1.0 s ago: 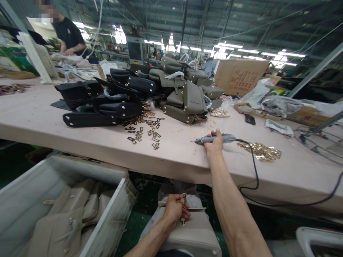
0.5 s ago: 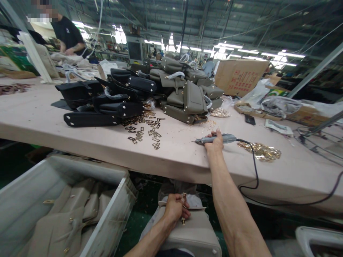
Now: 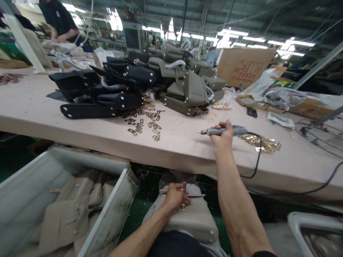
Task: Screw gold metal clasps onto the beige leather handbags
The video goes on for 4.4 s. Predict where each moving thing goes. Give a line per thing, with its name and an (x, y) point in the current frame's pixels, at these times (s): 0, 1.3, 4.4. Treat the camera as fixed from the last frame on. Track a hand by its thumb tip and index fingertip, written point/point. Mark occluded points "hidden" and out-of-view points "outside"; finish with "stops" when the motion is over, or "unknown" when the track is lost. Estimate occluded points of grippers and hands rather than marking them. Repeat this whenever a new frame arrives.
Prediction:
grey electric screwdriver: hidden (205, 180) (260, 151)
beige leather handbag: (190, 216) (185, 211) outside
left hand: (187, 185)/(187, 188) (192, 190)/(188, 190) (193, 203)/(189, 203)

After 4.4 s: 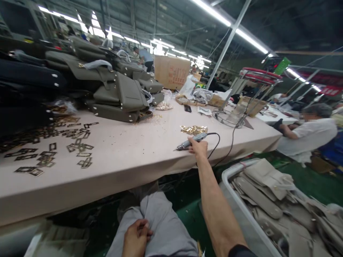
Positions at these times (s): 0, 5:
left hand: (150, 222)/(147, 224) (150, 208)/(144, 204)
right hand: (187, 138)/(191, 143) (182, 177)/(179, 172)

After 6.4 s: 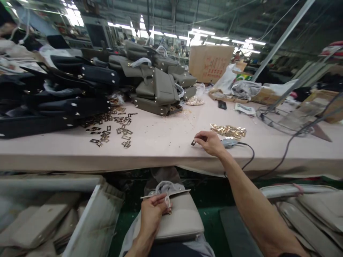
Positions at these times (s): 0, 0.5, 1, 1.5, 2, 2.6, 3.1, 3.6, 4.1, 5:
beige leather handbag: (176, 214) (169, 214) (164, 224) (166, 226) (166, 227) (164, 225) (166, 226) (166, 228) stops
gold clasp front plate: (193, 143) (168, 177) (162, 203) (164, 206) (166, 207) (162, 203) (162, 197) (164, 199) stops
left hand: (172, 199)/(167, 195) (167, 200)/(165, 197) (166, 204)/(164, 200) (167, 206)/(165, 201) (168, 205)/(167, 201) (164, 202)/(167, 201) (162, 198)/(165, 192) (164, 197)/(168, 197) (165, 195)/(167, 200) (171, 199)/(170, 195)
right hand: (194, 140)/(194, 141) (169, 178)/(168, 177) (163, 200)/(161, 201) (164, 203)/(163, 203) (166, 203)/(166, 202) (166, 204)/(162, 206) (164, 195)/(169, 205) (165, 198)/(166, 204) (166, 193)/(169, 204) (166, 191)/(169, 199)

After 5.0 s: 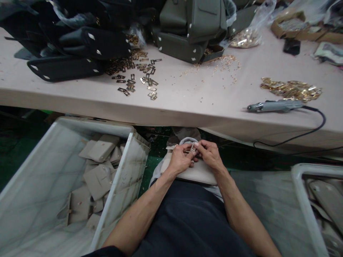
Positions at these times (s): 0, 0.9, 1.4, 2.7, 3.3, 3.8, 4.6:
beige leather handbag: (193, 171) (197, 167) (191, 165) (188, 163) (183, 163) (183, 164) (188, 167)
gold clasp front plate: (193, 149) (188, 148) (188, 146) (182, 146) (176, 145) hidden hidden
rectangular metal clasp backing plate: hidden hidden hidden (143, 88) (140, 89) (172, 139) (183, 146)
left hand: (199, 150)/(197, 147) (194, 145)/(192, 152) (191, 150)/(191, 151) (183, 148)/(183, 146) (179, 146)/(176, 145) (179, 146)/(180, 147) (186, 150)/(189, 148)
right hand: (195, 143)/(196, 150) (186, 143)/(188, 147) (183, 140)/(188, 148) (186, 82)/(186, 81) (139, 91)/(141, 87) (173, 133)/(175, 133) (184, 141)/(184, 141)

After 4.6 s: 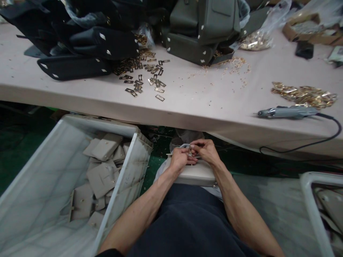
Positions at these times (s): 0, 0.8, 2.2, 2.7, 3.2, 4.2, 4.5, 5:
grey electric screwdriver: (287, 113) (287, 113) (287, 113) (287, 113) (287, 113) (283, 104) (281, 101) (266, 95)
beige leather handbag: (195, 173) (198, 172) (196, 172) (195, 174) (196, 175) (202, 175) stops

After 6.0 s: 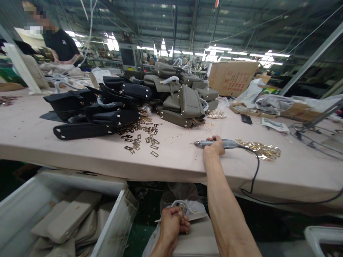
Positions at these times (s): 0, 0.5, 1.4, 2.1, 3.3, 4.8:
grey electric screwdriver: (217, 144) (217, 144) hidden (223, 207) (207, 199) (215, 142)
beige leather handbag: (195, 238) (196, 240) (196, 244) (200, 248) (197, 253) (198, 240)
rectangular metal clasp backing plate: (182, 211) (183, 210) (184, 214) (189, 218) (188, 222) (183, 212)
left hand: (186, 208)/(186, 216) (186, 208)/(186, 215) (187, 209)/(187, 219) (193, 215)/(194, 223) (190, 223)/(194, 232) (187, 206)/(186, 216)

